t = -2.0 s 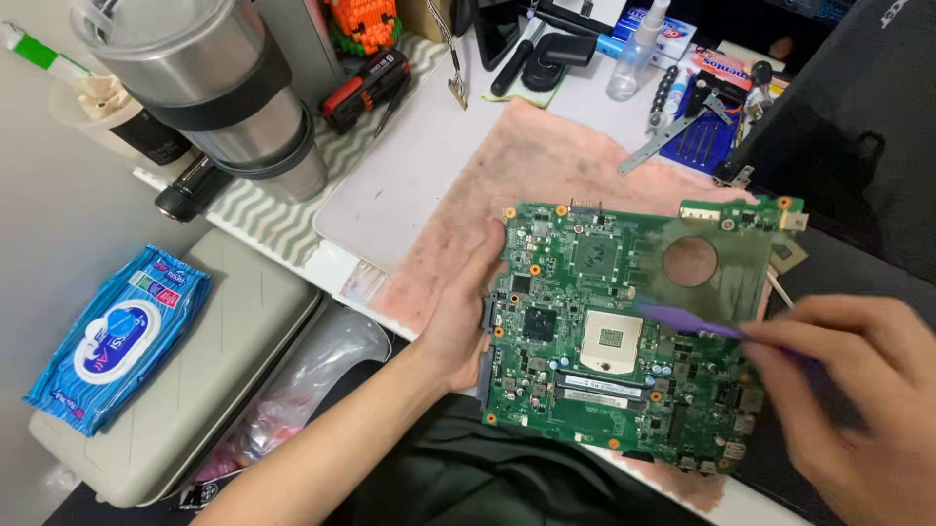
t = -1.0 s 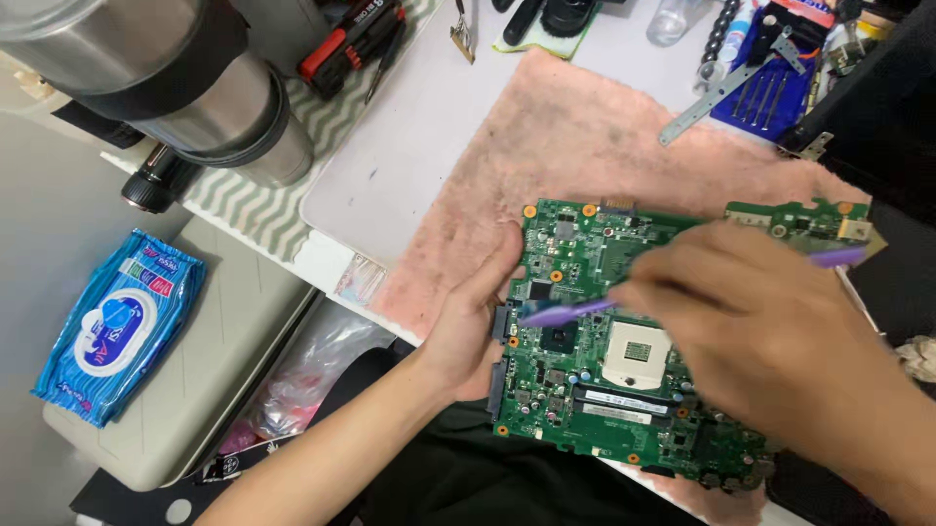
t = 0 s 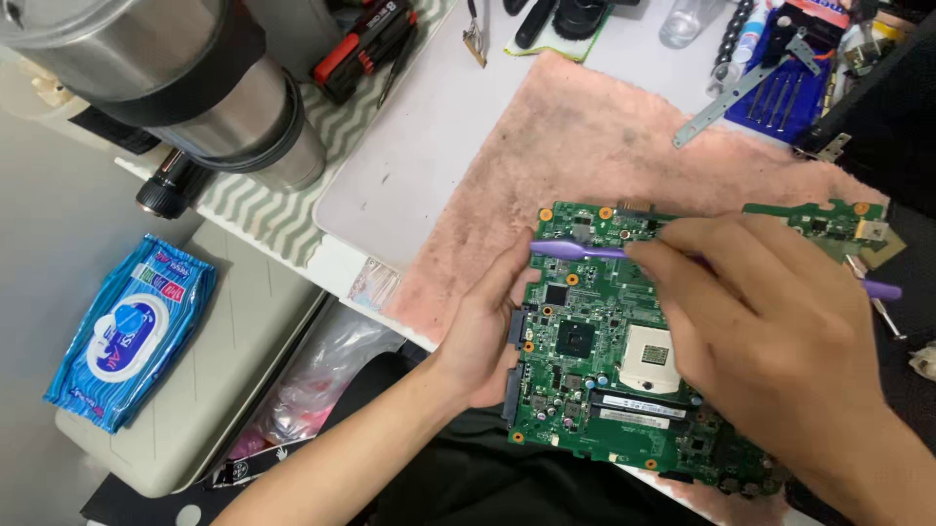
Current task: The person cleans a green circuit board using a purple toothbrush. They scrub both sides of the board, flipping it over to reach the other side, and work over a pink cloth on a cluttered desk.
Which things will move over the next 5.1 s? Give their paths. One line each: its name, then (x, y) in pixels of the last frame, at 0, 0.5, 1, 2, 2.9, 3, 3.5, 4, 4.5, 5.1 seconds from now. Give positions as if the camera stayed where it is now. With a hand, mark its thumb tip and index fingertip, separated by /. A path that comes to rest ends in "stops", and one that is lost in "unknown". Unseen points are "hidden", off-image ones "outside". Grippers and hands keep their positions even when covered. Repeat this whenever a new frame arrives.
purple toothbrush: (714, 269) (708, 268) (747, 269) (706, 319) (685, 261) (704, 246) (721, 246) (719, 265) (688, 282) (671, 240)
left hand: (528, 237)/(595, 283) (523, 232)/(609, 282) (531, 228)/(630, 258) (533, 232)/(620, 256) (531, 232)/(617, 269) (533, 231)/(618, 253) (535, 229)/(622, 246) (532, 229)/(632, 249) (532, 232)/(623, 255) (529, 232)/(608, 269)
right hand: (659, 253)/(639, 250) (658, 256)/(641, 248) (696, 264)/(688, 238) (659, 332)/(630, 328) (660, 269)/(622, 280) (657, 254)/(625, 259) (668, 256)/(636, 258) (674, 286)/(641, 279) (673, 289)/(618, 297) (660, 269)/(606, 282)

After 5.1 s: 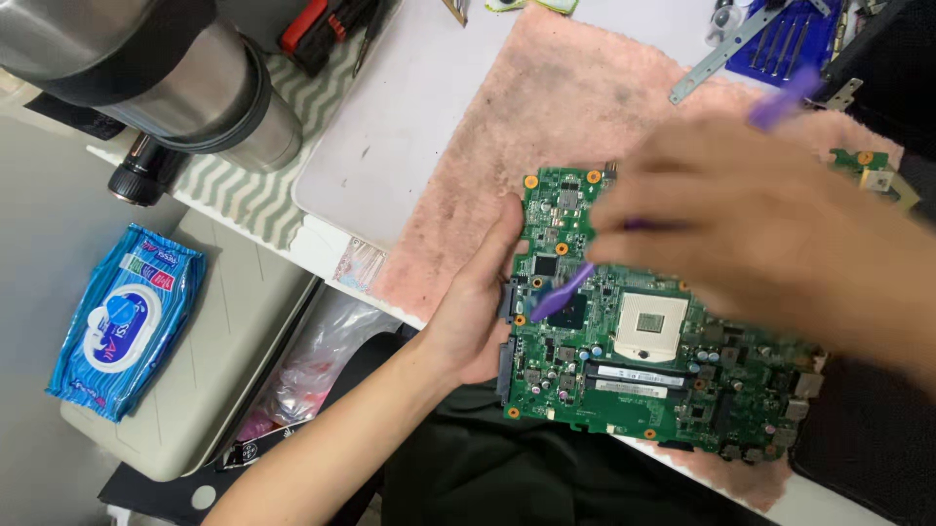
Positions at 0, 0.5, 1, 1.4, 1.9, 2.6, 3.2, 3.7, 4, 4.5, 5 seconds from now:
green circuit board: (661, 308) (665, 311) (659, 305) (659, 310) (666, 304) (658, 275) (654, 269) (654, 268) (652, 270) (655, 271) (660, 267)
purple toothbrush: (667, 202) (541, 196) (552, 147) (553, 209) (603, 101) (694, 247) (756, 179) (712, 176) (686, 186) (595, 146) (525, 234)
left hand: (516, 201)/(602, 236) (529, 208)/(562, 219) (521, 204)/(528, 276) (527, 212)/(560, 254) (527, 221)/(553, 248) (514, 202)/(599, 209) (515, 199)/(612, 213) (515, 198)/(605, 215) (515, 197)/(605, 208) (516, 196)/(585, 222) (516, 213)/(563, 223)
right hand: (656, 233)/(598, 250) (560, 237)/(527, 261) (594, 138)/(518, 218) (590, 201)/(571, 266) (597, 154)/(584, 167) (651, 271)/(632, 268) (699, 185)/(678, 192) (657, 182)/(636, 188) (649, 194)/(614, 207) (600, 173)/(554, 204) (519, 295)/(550, 306)

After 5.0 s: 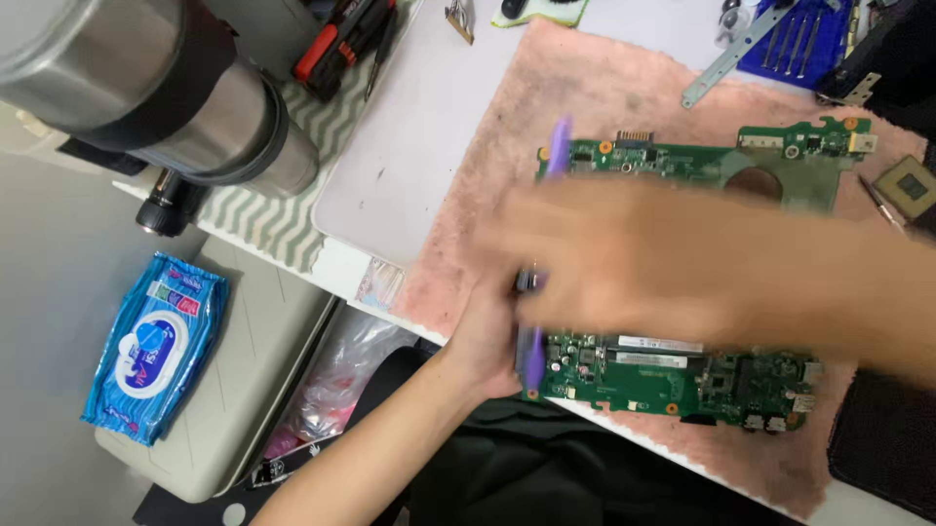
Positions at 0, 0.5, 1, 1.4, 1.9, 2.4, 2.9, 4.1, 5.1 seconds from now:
purple toothbrush: (544, 257) (549, 301) (608, 144) (597, 186) (585, 263) (632, 166) (586, 311) (657, 144) (727, 181)
left hand: (531, 230)/(578, 236) (534, 209)/(596, 228) (527, 212)/(594, 228) (529, 218)/(590, 237) (533, 227)/(591, 223) (531, 215)/(604, 223) (529, 213)/(581, 249) (529, 223)/(596, 234) (536, 219)/(623, 227)
right hand: (542, 321)/(572, 327) (566, 354)/(568, 365) (599, 168)/(578, 210) (559, 253)/(543, 182) (569, 330)/(595, 318) (617, 204)/(616, 220) (592, 345)/(634, 369) (615, 187)/(623, 204) (665, 228)/(689, 222)

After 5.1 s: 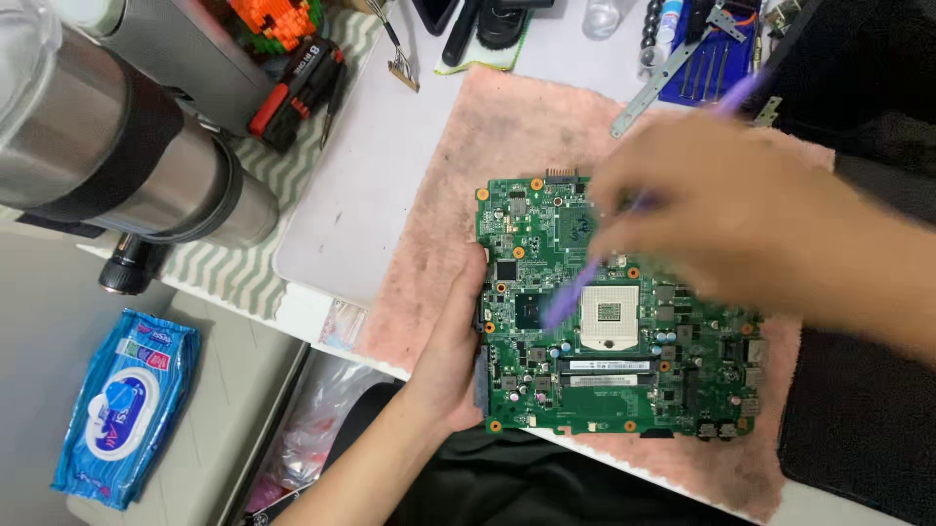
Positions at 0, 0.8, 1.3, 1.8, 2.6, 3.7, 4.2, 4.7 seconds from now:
purple toothbrush: (648, 202) (643, 146) (631, 148) (587, 286) (571, 306) (555, 222) (569, 208) (767, 354)
right hand: (599, 248)/(621, 241) (618, 208)/(617, 127) (589, 198)/(589, 135) (566, 321)/(550, 317) (553, 358)/(531, 357) (593, 262)/(545, 284) (577, 235)/(558, 256) (730, 367)/(699, 341)

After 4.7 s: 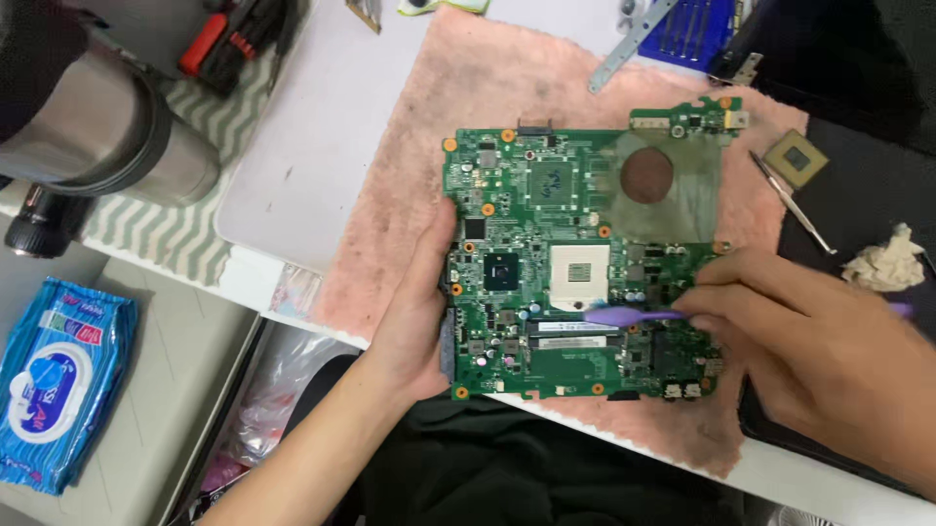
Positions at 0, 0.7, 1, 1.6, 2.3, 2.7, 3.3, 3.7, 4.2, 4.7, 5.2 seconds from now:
green circuit board: (588, 259) (583, 257) (588, 261) (587, 261) (587, 260) (587, 263) (585, 262) (588, 263) (570, 245) (505, 227) (496, 236)
purple toothbrush: (746, 314) (689, 317) (690, 325) (756, 335) (723, 352) (689, 357) (702, 379) (726, 383) (688, 448) (778, 395) (729, 413)
left hand: (451, 206)/(530, 213) (449, 200)/(535, 203) (447, 205)/(530, 200) (447, 205)/(539, 206) (451, 203)/(545, 205) (447, 204)/(539, 199) (442, 207)/(558, 205) (445, 204)/(536, 205) (434, 210)/(515, 202) (342, 292)/(405, 212) (335, 308)/(388, 214)
right hand: (709, 328)/(679, 303) (653, 318)/(647, 314) (658, 329)/(651, 318) (724, 332)/(707, 321) (683, 348)/(658, 341) (652, 350)/(628, 346) (666, 371)/(635, 370) (700, 368)/(671, 362) (673, 439)/(647, 406) (742, 380)/(744, 369) (695, 418)/(697, 404)

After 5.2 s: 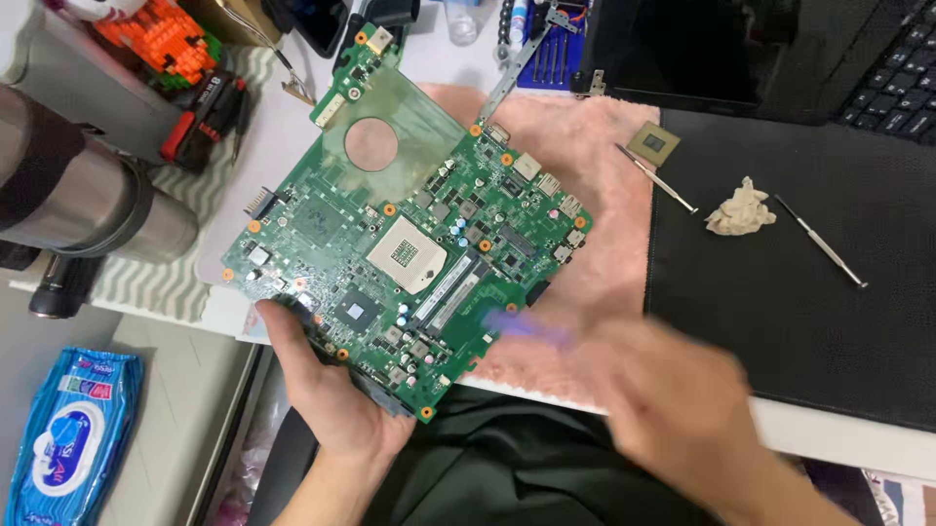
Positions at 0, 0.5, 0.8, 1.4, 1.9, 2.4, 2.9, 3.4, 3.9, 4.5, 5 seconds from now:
green circuit board: (402, 241) (399, 251) (389, 267) (379, 285) (382, 283) (398, 337) (398, 324) (404, 327) stops
purple toothbrush: (614, 355) (625, 294) (593, 278) (573, 277) (553, 266) (441, 336) (437, 247) (456, 183) (483, 193) (483, 200) (492, 254)
left hand: (268, 306)/(317, 238) (258, 300)/(321, 239) (247, 296)/(315, 248) (288, 298)/(326, 272) (288, 294)/(342, 269) (282, 295)/(332, 268) (316, 290)/(338, 276) (324, 299)/(350, 287) (324, 300)/(354, 292) (326, 300)/(347, 290) (327, 300)/(344, 297)
right hand: (592, 366)/(586, 351) (605, 306)/(586, 299) (586, 288)/(554, 293) (549, 282)/(543, 284) (554, 262)/(522, 289) (438, 361)/(447, 373) (455, 250)/(418, 287) (480, 203)/(446, 224) (490, 213)/(462, 226) (479, 206)/(475, 237) (475, 282)/(481, 270)

